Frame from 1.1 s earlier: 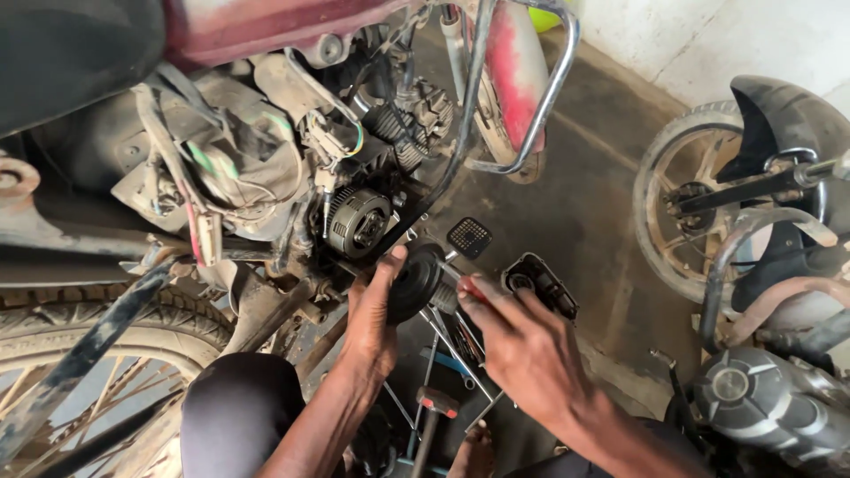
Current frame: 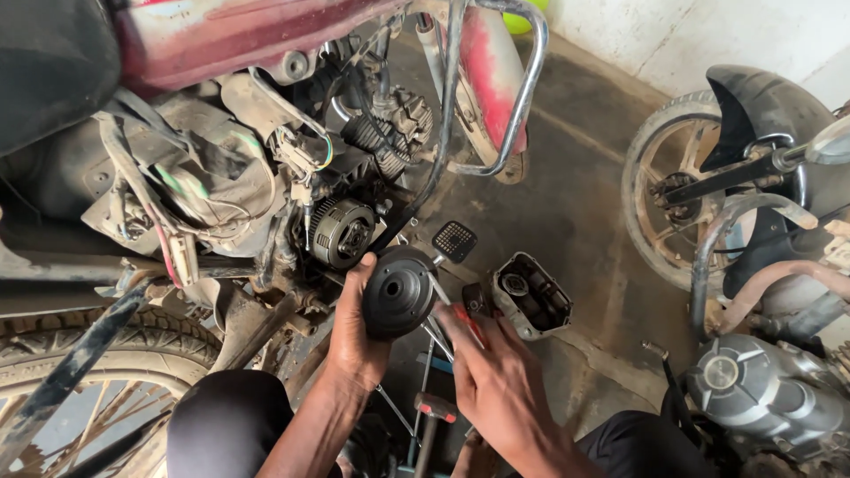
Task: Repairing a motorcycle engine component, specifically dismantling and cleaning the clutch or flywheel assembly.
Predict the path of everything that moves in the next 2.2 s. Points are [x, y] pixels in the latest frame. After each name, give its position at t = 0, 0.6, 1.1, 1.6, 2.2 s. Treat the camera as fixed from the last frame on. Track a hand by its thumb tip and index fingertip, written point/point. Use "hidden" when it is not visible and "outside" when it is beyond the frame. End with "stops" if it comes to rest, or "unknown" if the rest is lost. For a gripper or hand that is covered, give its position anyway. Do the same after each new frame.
red-handled scraper knife: [458, 312] [454, 304] [436, 309] [452, 308] [451, 308]
right hand: [463, 353]/[443, 306] [461, 332]/[447, 290] [463, 337]/[427, 309] [462, 338]/[444, 294] [461, 330]/[452, 291]

